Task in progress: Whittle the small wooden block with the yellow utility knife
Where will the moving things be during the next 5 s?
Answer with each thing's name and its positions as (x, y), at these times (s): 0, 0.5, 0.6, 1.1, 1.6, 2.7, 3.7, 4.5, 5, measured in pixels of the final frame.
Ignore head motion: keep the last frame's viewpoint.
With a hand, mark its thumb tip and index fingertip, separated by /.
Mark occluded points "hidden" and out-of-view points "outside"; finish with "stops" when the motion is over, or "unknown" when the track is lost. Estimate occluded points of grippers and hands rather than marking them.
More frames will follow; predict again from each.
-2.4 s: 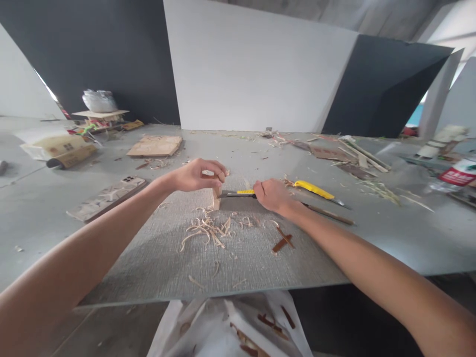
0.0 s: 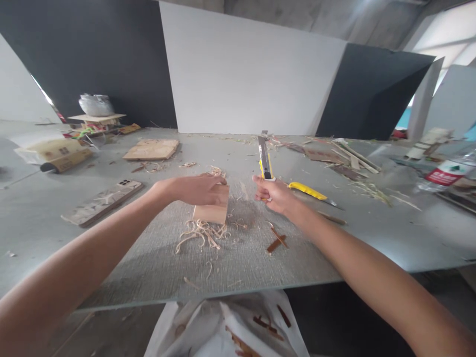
small wooden block: (213, 206) (210, 187) (211, 187) (215, 189) (216, 188) (216, 189) (217, 187) (210, 203) (212, 205)
yellow utility knife with wide blade: (265, 163) (251, 192) (251, 192) (247, 199) (248, 189) (249, 187) (255, 180) (232, 172) (233, 175)
folded white tissue: (268, 181) hidden hidden hidden hidden hidden (271, 193) (242, 195) (252, 186)
left hand: (220, 199)/(226, 186) (208, 182)/(215, 173) (208, 183)/(216, 174) (210, 185)/(218, 178) (220, 178)/(221, 181) (221, 176)/(218, 182) (221, 175)/(219, 179) (238, 170)/(239, 180) (239, 172)/(241, 181)
right hand: (252, 178)/(261, 184) (248, 201)/(261, 201) (248, 196)/(263, 202) (254, 185)/(258, 198) (256, 180)/(259, 195) (257, 182)/(258, 198) (265, 171)/(259, 195) (246, 187)/(241, 189) (249, 184)/(249, 185)

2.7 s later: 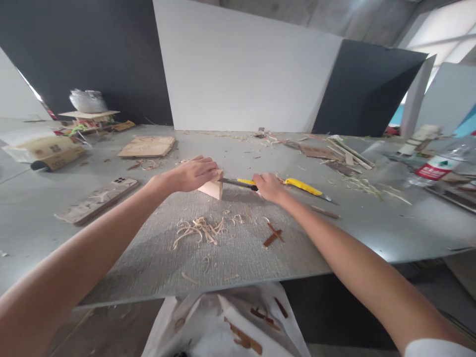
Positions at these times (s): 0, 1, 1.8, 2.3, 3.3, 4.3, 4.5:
small wooden block: (213, 185) (213, 184) (206, 200) (209, 201) (217, 215) (208, 211) (209, 212)
yellow utility knife with wide blade: (246, 183) (252, 176) (228, 168) (229, 171) (237, 179) (229, 183) (231, 183)
folded white tissue: hidden (267, 189) (238, 191) (248, 182) (247, 187) (242, 196) (245, 196)
left hand: (218, 173)/(214, 178) (217, 171)/(215, 176) (235, 166)/(236, 176) (235, 168)/(237, 177) (245, 178)/(241, 194) (236, 179)/(231, 197) (237, 180)/(230, 196)
right hand: (254, 178)/(255, 194) (262, 168)/(256, 191) (242, 183)/(237, 185) (245, 180)/(246, 181) (245, 177)/(233, 196) (236, 189)/(229, 197) (237, 187)/(234, 198)

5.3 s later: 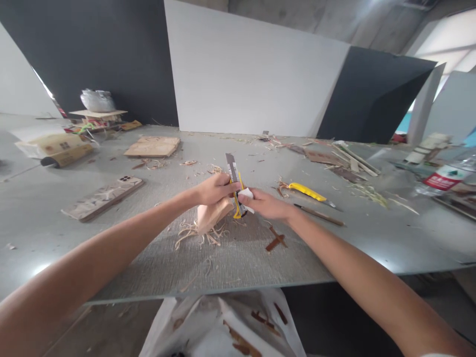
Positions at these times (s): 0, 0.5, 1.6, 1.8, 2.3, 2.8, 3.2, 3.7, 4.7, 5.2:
small wooden block: (212, 214) (210, 215) (210, 216) (212, 201) (214, 196) (213, 191) (213, 191) (218, 188) stops
yellow utility knife with wide blade: (236, 184) (235, 186) (235, 185) (256, 165) (244, 188) (244, 191) (247, 190) (248, 189) (247, 193) (244, 191)
folded white tissue: (246, 198) (244, 199) (243, 196) (258, 178) (261, 194) (258, 195) (260, 194) (262, 192) (258, 197) (255, 195)
left hand: (242, 187)/(232, 198) (240, 195)/(226, 199) (241, 194)/(241, 196) (230, 173)/(232, 170) (224, 173)/(213, 185) (219, 165)/(212, 178) (220, 182)/(215, 179) (223, 183)/(220, 179) (223, 178)/(219, 179) (222, 177)/(218, 178)
right hand: (238, 198)/(234, 203) (240, 201)/(243, 175) (234, 198)/(228, 200) (250, 181)/(247, 193) (252, 200)/(260, 204) (250, 200)/(252, 200) (251, 199)/(254, 202) (254, 196)/(256, 199) (253, 200)/(259, 200) (249, 200)/(255, 202)

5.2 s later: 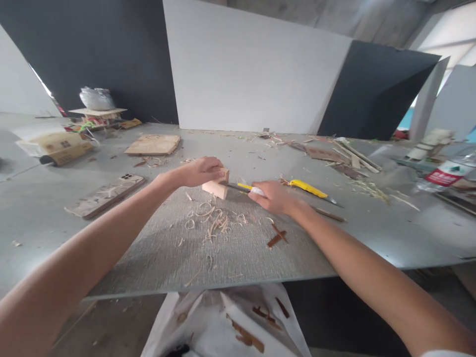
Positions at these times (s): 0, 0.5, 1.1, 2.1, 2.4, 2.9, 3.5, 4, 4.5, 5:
small wooden block: (217, 183) (217, 184) (217, 184) (217, 182) (216, 181) (233, 170) (240, 181) (236, 185) (229, 184) (223, 182)
yellow utility knife with wide blade: (245, 187) (245, 190) (246, 192) (240, 195) (250, 182) (258, 160) (263, 157) (256, 161) (254, 162) (248, 165)
folded white tissue: (257, 191) (257, 194) (258, 194) (251, 196) (263, 186) (259, 173) (265, 173) (259, 178) (256, 180) (252, 182)
left hand: (224, 174)/(219, 175) (224, 173)/(220, 175) (224, 174)/(220, 174) (222, 173)/(218, 173) (216, 178)/(218, 172) (220, 177)/(235, 181) (230, 204)/(234, 155) (229, 206)/(231, 159) (226, 202)/(219, 161) (228, 198)/(217, 168)
right hand: (250, 196)/(256, 199) (250, 198)/(256, 199) (252, 198)/(256, 198) (247, 199)/(253, 200) (254, 189)/(260, 194) (254, 160)/(247, 168) (260, 162)/(255, 170) (253, 166)/(251, 174) (250, 170)/(246, 176) (245, 178)/(239, 179)

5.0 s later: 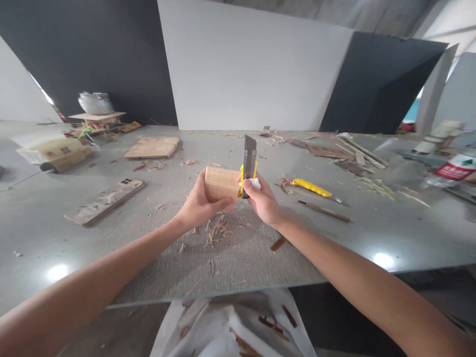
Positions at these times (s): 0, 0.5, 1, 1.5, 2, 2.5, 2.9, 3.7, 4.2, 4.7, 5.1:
small wooden block: (222, 185) (216, 181) (217, 184) (218, 192) (219, 194) (220, 196) (219, 192) stops
yellow utility knife with wide blade: (248, 168) (240, 182) (247, 170) (248, 190) (252, 191) (247, 196) (243, 201) (250, 191) (244, 201) (252, 187) (244, 198)
folded white tissue: (253, 184) (249, 192) (257, 181) (259, 191) (261, 194) hidden hidden hidden hidden hidden hidden
left hand: (228, 201)/(216, 171) (216, 189)/(216, 173) (211, 188)/(215, 173) (207, 184)/(219, 188) (212, 184)/(220, 191) (214, 185)/(220, 190) (212, 184)/(221, 189) (211, 182)/(222, 183) stops
right hand: (245, 181)/(239, 182) (240, 192)/(232, 186) (248, 184)/(249, 189) (255, 180)/(268, 197) (259, 181)/(264, 199) (254, 187)/(259, 200) (250, 190)/(256, 200) (259, 184)/(265, 197) (252, 191)/(258, 200) (264, 179)/(269, 193) (254, 187)/(260, 197)

